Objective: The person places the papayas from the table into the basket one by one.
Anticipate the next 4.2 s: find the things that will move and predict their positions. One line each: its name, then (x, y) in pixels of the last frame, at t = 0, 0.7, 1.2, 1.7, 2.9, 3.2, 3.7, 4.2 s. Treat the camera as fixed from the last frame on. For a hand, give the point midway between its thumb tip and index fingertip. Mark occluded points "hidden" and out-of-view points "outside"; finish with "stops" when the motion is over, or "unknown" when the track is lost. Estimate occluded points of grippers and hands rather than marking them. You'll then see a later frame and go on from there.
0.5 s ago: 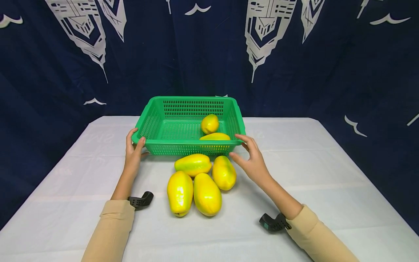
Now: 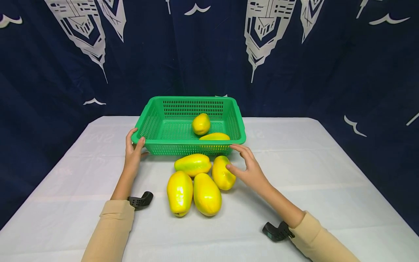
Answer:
right hand: (233, 155) (229, 165) (229, 168) (228, 169) (225, 173) stops

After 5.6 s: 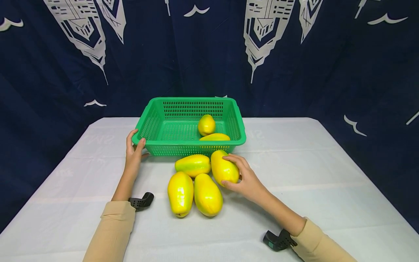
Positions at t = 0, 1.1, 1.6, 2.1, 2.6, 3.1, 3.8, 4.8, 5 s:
yellow papaya: (225, 168) (228, 164) (228, 163) (230, 162) (232, 159) (234, 157) (236, 151) (235, 136) (234, 133)
right hand: (227, 170) (231, 165) (231, 164) (233, 163) (235, 161) (237, 159) (239, 153) (237, 136) (236, 132)

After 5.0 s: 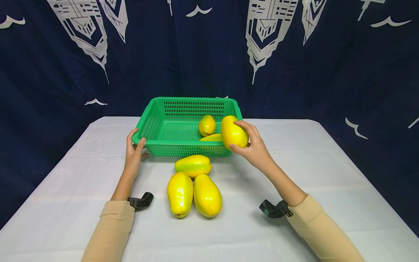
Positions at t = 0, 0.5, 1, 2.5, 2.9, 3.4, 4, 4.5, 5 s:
yellow papaya: (234, 134) (231, 129) (229, 124) (218, 123) stops
right hand: (237, 133) (233, 128) (231, 122) (225, 126) (225, 126) (228, 128) (229, 136) (227, 145) (223, 157)

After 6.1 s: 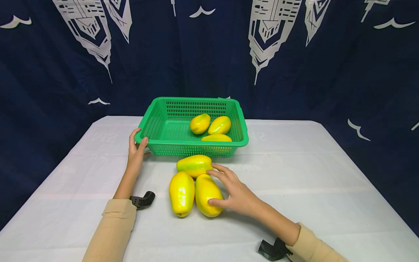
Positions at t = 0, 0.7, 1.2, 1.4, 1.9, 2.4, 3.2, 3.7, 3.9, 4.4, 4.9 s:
yellow papaya: (209, 196) (208, 197) (208, 197) (208, 198) (207, 199) (207, 199) (208, 196) (209, 193) (210, 192) (212, 188) (215, 184)
right hand: (211, 186) (207, 195) (205, 198) (205, 200) (205, 204) (205, 205) (206, 202) (208, 199) (208, 198) (210, 194) (213, 189)

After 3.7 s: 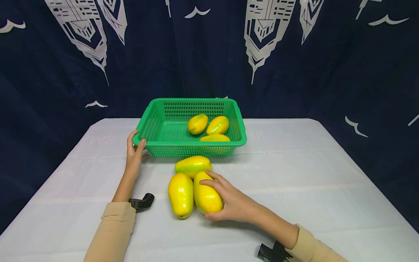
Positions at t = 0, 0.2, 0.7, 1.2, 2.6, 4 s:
yellow papaya: (208, 194) (209, 192) (211, 188) (214, 184) (221, 172) (231, 157)
right hand: (207, 199) (207, 199) (209, 194) (212, 190) (220, 177) (231, 162)

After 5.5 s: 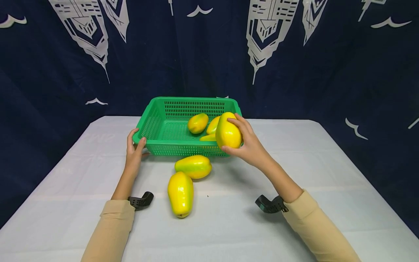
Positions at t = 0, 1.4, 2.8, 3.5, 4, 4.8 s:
yellow papaya: (228, 132) (224, 126) (184, 140) stops
right hand: (229, 133) (227, 123) (224, 129) (226, 135) (222, 142) (209, 160)

